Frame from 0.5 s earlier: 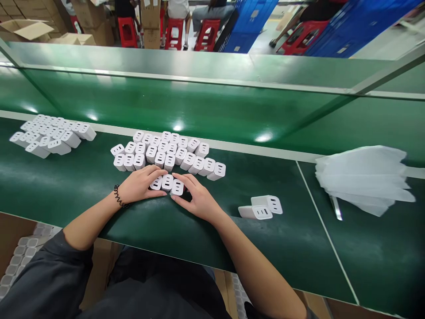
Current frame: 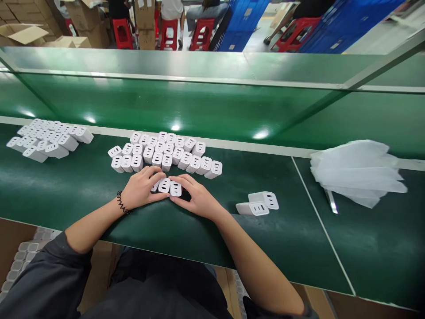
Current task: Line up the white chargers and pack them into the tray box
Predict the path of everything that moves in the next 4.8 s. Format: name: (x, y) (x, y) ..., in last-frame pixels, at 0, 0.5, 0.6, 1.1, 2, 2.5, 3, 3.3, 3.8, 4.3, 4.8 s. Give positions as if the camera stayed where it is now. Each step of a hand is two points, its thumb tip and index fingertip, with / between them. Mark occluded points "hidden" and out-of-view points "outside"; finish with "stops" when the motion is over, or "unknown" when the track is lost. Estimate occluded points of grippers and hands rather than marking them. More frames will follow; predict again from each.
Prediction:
white charger: (155, 185) (164, 186) (165, 187) (164, 191) (158, 198) (157, 198) (157, 195) (156, 194) (156, 192) hidden hidden
white charger: (164, 184) (169, 202) (171, 201) (176, 205) (169, 194) (167, 194) (167, 196) (166, 194) (167, 190) hidden hidden
white charger: (175, 189) (178, 185) (178, 185) (177, 186) (179, 189) (179, 191) (177, 191) (177, 191) (178, 191) (164, 194) (158, 197)
white charger: (193, 164) (193, 164) (193, 164) (193, 164) (193, 164) (193, 164) (193, 165) (192, 170) (189, 188) (175, 193) (168, 197)
white charger: (204, 165) (204, 165) (204, 165) (204, 165) (204, 165) (203, 166) (203, 168) (202, 172) (203, 192) (186, 194) (179, 198)
white charger: (214, 168) (214, 168) (214, 168) (214, 168) (214, 168) hidden hidden hidden hidden (196, 198) (190, 201)
left hand: (168, 193)/(164, 178) (167, 212)/(171, 178) (169, 212)/(174, 179) (160, 197)/(172, 181) (165, 214)/(176, 179) (174, 208)/(178, 177) (179, 205)/(182, 183) (176, 199)/(180, 186) (169, 201)/(172, 179) (174, 204)/(176, 185) (172, 206)/(170, 188)
right hand: (174, 197)/(169, 180) (179, 194)/(173, 178) (179, 194)/(173, 178) (185, 201)/(172, 180) (171, 205)/(169, 186) (197, 175)/(200, 159) (193, 170)/(195, 157) (191, 176)/(193, 163) (197, 208)/(186, 175) (188, 208)/(183, 190) (182, 208)/(179, 194)

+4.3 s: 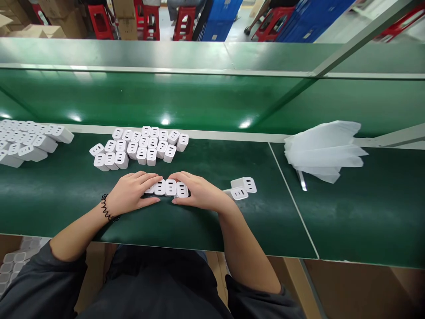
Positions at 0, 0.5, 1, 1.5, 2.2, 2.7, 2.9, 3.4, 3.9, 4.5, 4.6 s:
white charger: (149, 189) (144, 192) (144, 193) (144, 192) (144, 192) (142, 192) (142, 193) (143, 193) (147, 191) stops
white charger: (170, 153) (170, 153) (170, 153) (170, 153) (170, 153) (165, 154) (163, 155) (190, 184) (190, 190) (189, 194) (189, 193)
white charger: hidden hidden hidden hidden hidden hidden (172, 156) (202, 186) (202, 194) (201, 197) (201, 197)
right hand: (174, 200)/(169, 183) (168, 201)/(165, 187) (172, 209)/(165, 184) (169, 207)/(163, 186) (162, 198)/(162, 181) (163, 159)/(158, 147) (166, 159)/(159, 150) (193, 191)/(188, 179) (197, 200)/(183, 179) (193, 204)/(180, 181) (192, 204)/(180, 180)

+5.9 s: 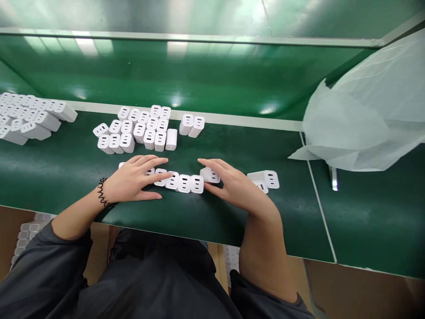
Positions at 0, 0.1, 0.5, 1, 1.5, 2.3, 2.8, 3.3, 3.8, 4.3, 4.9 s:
white charger: hidden hidden hidden (135, 172) (135, 172) (135, 172) (135, 172) (135, 172) (135, 172) (133, 172) (145, 179)
white charger: hidden hidden hidden (147, 171) (147, 171) (147, 171) (147, 171) (147, 171) (147, 171) (147, 171) (157, 179)
white charger: (160, 177) (160, 178) hidden hidden hidden hidden hidden (153, 201) (200, 194) (214, 186) (214, 186)
white charger: (172, 180) (172, 180) (171, 181) (172, 204) (175, 205) (172, 194) (174, 207) (170, 207) (221, 198) (228, 195) (236, 191)
white charger: (185, 183) (185, 183) (185, 183) (185, 183) (184, 183) (185, 187) (186, 204) hidden hidden hidden (249, 199)
white charger: (197, 183) (197, 183) (197, 183) (197, 183) (196, 184) (185, 172) (185, 172) (185, 172) (185, 172) (185, 172) (170, 180)
white charger: (211, 175) (210, 175) (210, 175) (212, 181) (210, 190) (204, 192) (199, 206) hidden hidden hidden (264, 203)
left hand: (160, 193)/(170, 174) (160, 193)/(169, 170) (169, 189)/(177, 176) (169, 211)/(175, 199) (187, 221)/(195, 183) (186, 200)/(194, 176) (189, 221)/(195, 183) (149, 191)/(155, 151) (119, 140)/(134, 132) (136, 190)/(145, 160) (158, 188)/(158, 170)
right hand: (204, 181)/(196, 162) (205, 183)/(197, 162) (208, 182)/(197, 164) (209, 188)/(199, 168) (198, 195)/(193, 170) (197, 198)/(186, 176) (186, 212)/(182, 197) (164, 210)/(159, 191) (213, 199)/(204, 181) (190, 190)/(193, 165) (164, 185)/(162, 166)

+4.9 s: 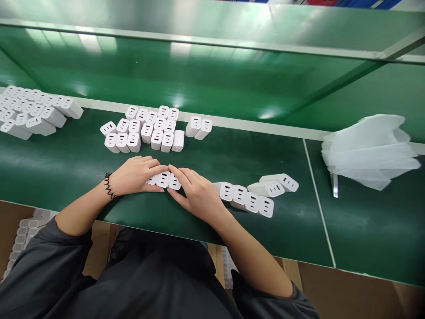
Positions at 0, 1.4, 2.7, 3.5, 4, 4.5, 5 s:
white charger: (163, 179) (155, 186) (156, 182) stops
white charger: (175, 181) (169, 187) (167, 191) stops
white charger: (178, 140) (178, 140) (177, 140) (177, 154) (176, 157) (175, 161) (175, 163)
white charger: (167, 142) (167, 142) (167, 142) (167, 149) (164, 155) (165, 157) (164, 159)
white charger: (157, 139) (157, 139) (153, 139) (154, 152) (153, 153) (153, 157) (152, 158)
left hand: (165, 189)/(165, 170) (161, 192)/(172, 179) (152, 154)/(157, 140) (155, 158)/(149, 154) (147, 157)/(160, 148) (156, 165)/(163, 151) (156, 167)/(162, 150)
right hand: (171, 186)/(169, 167) (182, 167)/(181, 147) (172, 146)/(177, 130) (167, 157)/(163, 146) (178, 168)/(163, 147) (175, 169)/(162, 146) (174, 170)/(162, 146)

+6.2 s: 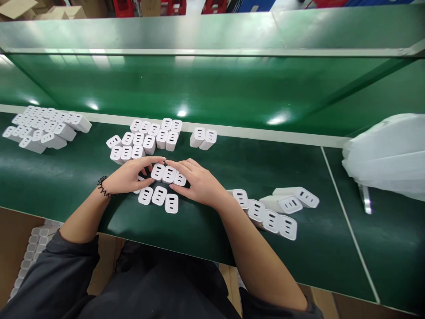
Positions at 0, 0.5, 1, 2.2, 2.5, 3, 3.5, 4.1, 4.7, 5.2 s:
white charger: hidden hidden hidden hidden hidden hidden hidden hidden (144, 244) (144, 234)
white charger: (145, 195) (145, 195) (145, 195) (145, 203) (145, 211) (143, 215) (144, 220) (141, 228) (138, 236) (134, 226)
white charger: (159, 195) (159, 195) (159, 195) (157, 203) (157, 211) (157, 212) (157, 215) (157, 220) (139, 211) (136, 205)
white charger: (171, 203) (171, 203) (171, 203) (171, 203) (171, 203) (171, 203) (170, 214) (171, 215) (138, 189) (139, 185)
white charger: (169, 174) (169, 175) (174, 178) (168, 180) (164, 186) stops
white charger: (157, 171) (158, 171) (164, 174) (158, 177) (153, 183) stops
left hand: (153, 179)/(165, 160) (154, 178)/(166, 161) (161, 182)/(168, 161) (150, 213)/(152, 186) (151, 220)/(150, 197) (156, 224)/(151, 200) (162, 234)/(160, 204) (168, 235)/(167, 208) (121, 193)/(154, 197) (125, 188)/(144, 190)
right hand: (172, 184)/(164, 162) (171, 183)/(164, 163) (167, 184)/(164, 164) (158, 187)/(157, 168) (155, 194)/(152, 175) (173, 223)/(164, 198) (169, 229)/(166, 202) (169, 232)/(168, 203) (137, 250)/(133, 216) (139, 227)/(125, 205)

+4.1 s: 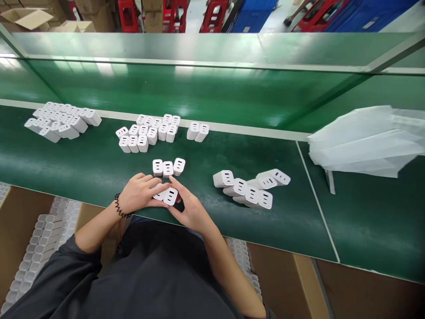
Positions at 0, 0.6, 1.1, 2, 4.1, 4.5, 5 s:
white charger: hidden (148, 214) (147, 208) (129, 201) hidden hidden hidden
white charger: (148, 195) (146, 201) (144, 196) (122, 190) hidden hidden hidden
white charger: (159, 195) (145, 187) (142, 184) (121, 179) hidden hidden hidden
white charger: (171, 196) (144, 172) (145, 170) (133, 168) hidden hidden hidden
left hand: (169, 205)/(168, 187) (130, 170)/(157, 177) (132, 169)/(149, 172) (133, 196)/(121, 166) (45, 260)/(40, 270) (66, 245)/(62, 259) (148, 186)/(145, 162)
right hand: (169, 203)/(170, 177) (145, 209)/(143, 180) (145, 198)/(134, 178) (137, 191)/(124, 173) (149, 208)/(134, 200) (165, 182)/(155, 170) (177, 174)/(175, 152)

